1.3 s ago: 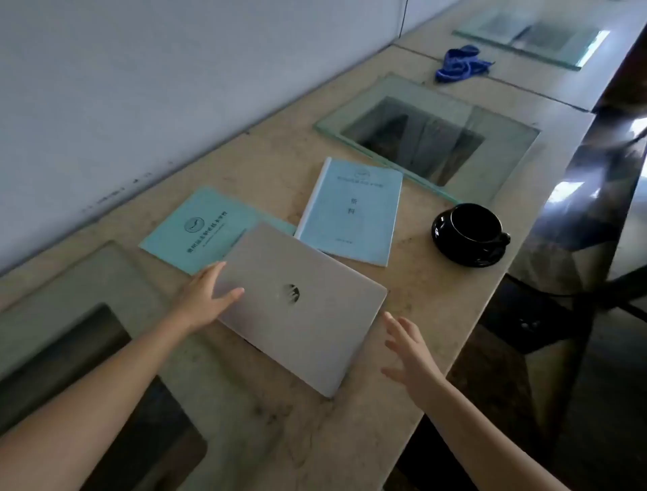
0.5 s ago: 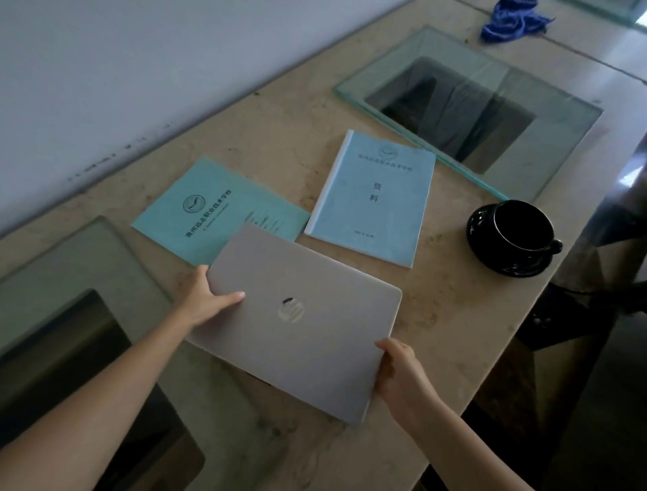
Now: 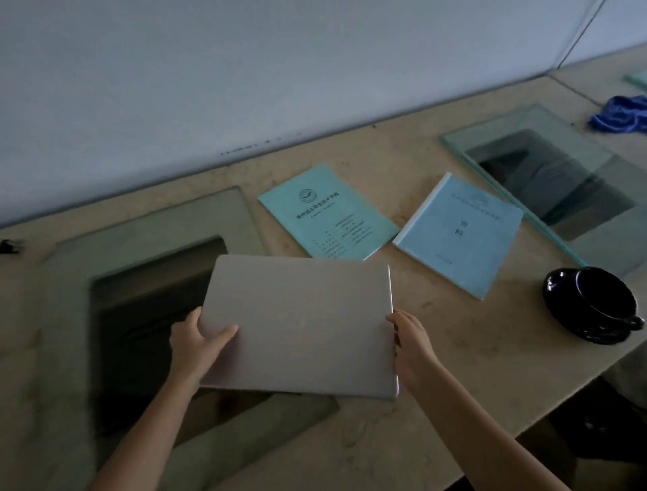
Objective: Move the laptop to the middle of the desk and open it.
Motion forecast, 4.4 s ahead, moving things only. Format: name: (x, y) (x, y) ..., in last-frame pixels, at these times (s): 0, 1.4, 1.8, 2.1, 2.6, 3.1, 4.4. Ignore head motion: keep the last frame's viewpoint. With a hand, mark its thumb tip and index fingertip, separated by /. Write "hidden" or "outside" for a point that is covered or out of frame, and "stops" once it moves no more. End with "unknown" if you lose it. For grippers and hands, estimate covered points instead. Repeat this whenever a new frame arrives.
silver laptop: (298, 324) (165, 390) (165, 391) (156, 393) (160, 392) (153, 394) (138, 378)
left hand: (238, 328)/(211, 309) (85, 436)/(71, 429) (81, 452)/(57, 439) (110, 488)/(38, 449) outside/(26, 461) outside/(51, 464) (103, 472)/(48, 401)
right hand: (387, 320)/(382, 317) (246, 339)/(248, 331) (228, 349)/(252, 322) (177, 460)/(165, 386) (189, 451)/(159, 402) (177, 455)/(166, 412) (61, 270)/(88, 281)

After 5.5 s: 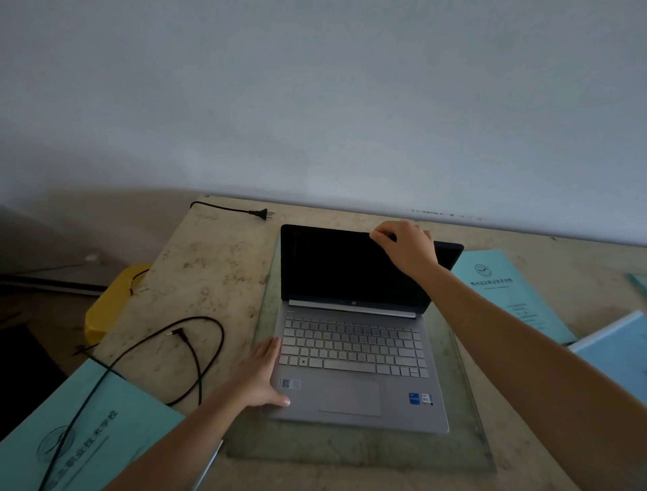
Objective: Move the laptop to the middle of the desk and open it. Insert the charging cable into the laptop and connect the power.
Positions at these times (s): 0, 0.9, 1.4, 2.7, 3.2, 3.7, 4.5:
silver laptop: (354, 332) (354, 327) (357, 317) stops
black laptop charging cable: (198, 370) (198, 370) (198, 370) (408, 458) (448, 415) (435, 403) (437, 402)
left hand: (292, 397)/(276, 328) (291, 397)/(272, 335) (211, 345)/(188, 321) (354, 370)/(341, 323) (430, 377)/(419, 327) (432, 378)/(415, 331) (431, 379)/(413, 334)
right hand: (374, 228)/(372, 234) (373, 221)/(367, 216) (226, 308)/(211, 292) (375, 372)/(367, 369) (445, 346)/(439, 339) (437, 332)/(434, 329) (435, 328)/(434, 326)

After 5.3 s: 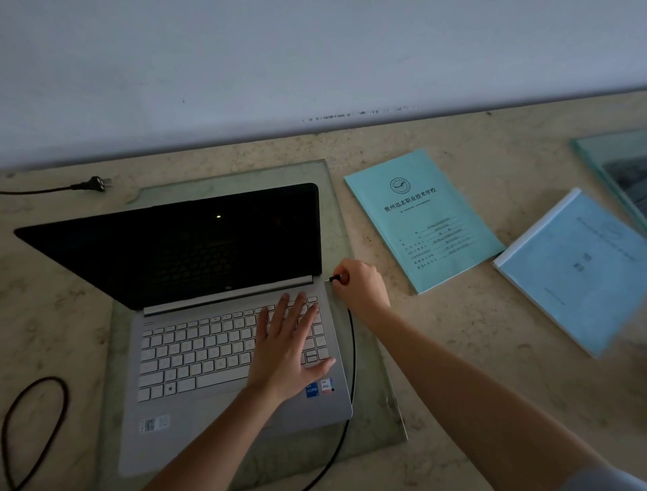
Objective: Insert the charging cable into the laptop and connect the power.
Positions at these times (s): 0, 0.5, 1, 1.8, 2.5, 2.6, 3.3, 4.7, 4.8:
black laptop charging cable: (354, 364) (352, 367) (353, 368) (350, 371) (329, 358) stops
left hand: (333, 356)/(311, 304) (332, 356)/(311, 303) (333, 356)/(311, 303) (333, 357)/(311, 305) (304, 356)/(287, 297) (296, 364)/(272, 303) outside outside outside
right hand: (339, 281)/(338, 279) (339, 282)/(337, 279) (337, 288)/(336, 285) (331, 292)/(329, 279) (329, 316)/(327, 278) (315, 337)/(313, 281) outside outside outside

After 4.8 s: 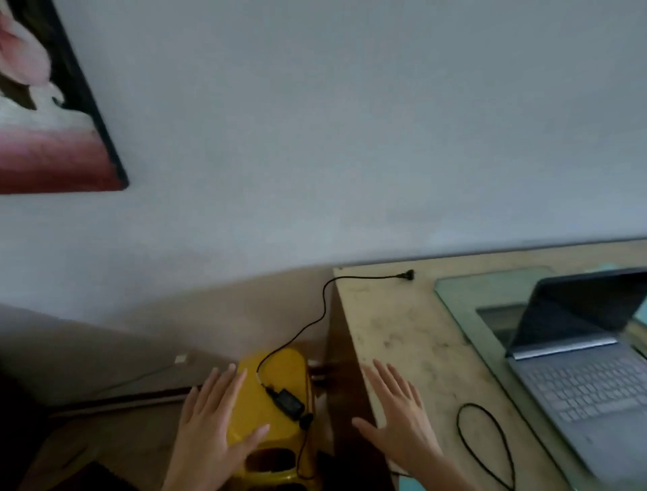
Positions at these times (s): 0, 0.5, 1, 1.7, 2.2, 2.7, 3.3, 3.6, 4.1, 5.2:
black power cord with plug: (404, 275) (404, 275) (406, 275) (378, 272) (253, 267) (124, 313) (163, 377) (172, 383) (179, 374) (180, 369)
left hand: (269, 423)/(243, 363) (376, 324)/(374, 286) (407, 278)/(405, 265) (384, 273)/(380, 268) (253, 267)/(246, 270) (126, 315)/(117, 316) (166, 378)/(159, 379) (175, 384)/(171, 387) (180, 374)/(178, 377) (182, 369)/(178, 371)
right hand: (352, 416)/(366, 357) (408, 351)/(434, 317) (422, 326)/(444, 303) (397, 313)/(417, 289) (304, 291)/(318, 264) (223, 311)/(226, 279) (218, 355)/(196, 337) (227, 360)/(205, 345) (223, 341)/(199, 339) (223, 343)/(200, 339)

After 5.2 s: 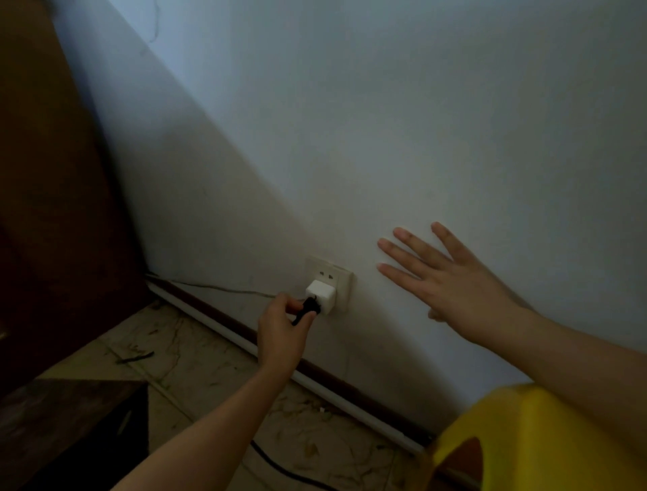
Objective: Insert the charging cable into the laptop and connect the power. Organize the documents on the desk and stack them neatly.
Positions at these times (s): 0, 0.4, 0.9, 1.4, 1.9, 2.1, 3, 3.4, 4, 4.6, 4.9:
left hand: (312, 311)/(303, 311) (312, 312)/(304, 311) (318, 313)/(302, 295) outside unknown
right hand: (429, 302)/(384, 252) (434, 296)/(383, 252) (421, 313)/(379, 258) outside unknown

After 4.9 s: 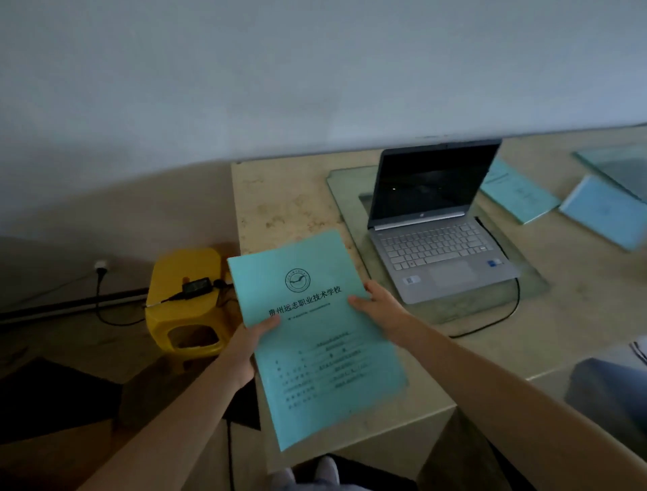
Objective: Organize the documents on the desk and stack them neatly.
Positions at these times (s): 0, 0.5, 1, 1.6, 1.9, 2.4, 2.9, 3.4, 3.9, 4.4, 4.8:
teal booklet: (315, 334) (375, 347) (507, 346) (565, 336) (565, 319) (544, 301) (533, 298) (530, 301) stops
teal booklet: (518, 191) (518, 191) (518, 191) (518, 191) (518, 191) (518, 191) (518, 191) (518, 191) (508, 183) (527, 175) (566, 176)
left hand: (283, 318)/(284, 308) (355, 305)/(353, 306) (510, 303)/(497, 302) (571, 289)/(553, 291) (568, 271)/(559, 276) (549, 259)/(542, 262) (541, 249)/(536, 256) (509, 191)/(493, 195) (506, 176)/(505, 177) (529, 166)/(528, 165) (568, 169)/(564, 167)
right hand: (346, 298)/(349, 292) (422, 318)/(418, 313) (585, 320)/(572, 323) outside/(644, 308) (636, 278)/(628, 282) (611, 252)/(606, 257) (596, 211)/(592, 212) (550, 181)/(541, 181) (530, 180)/(522, 178) (542, 172)/(542, 183) (585, 164)/(577, 163)

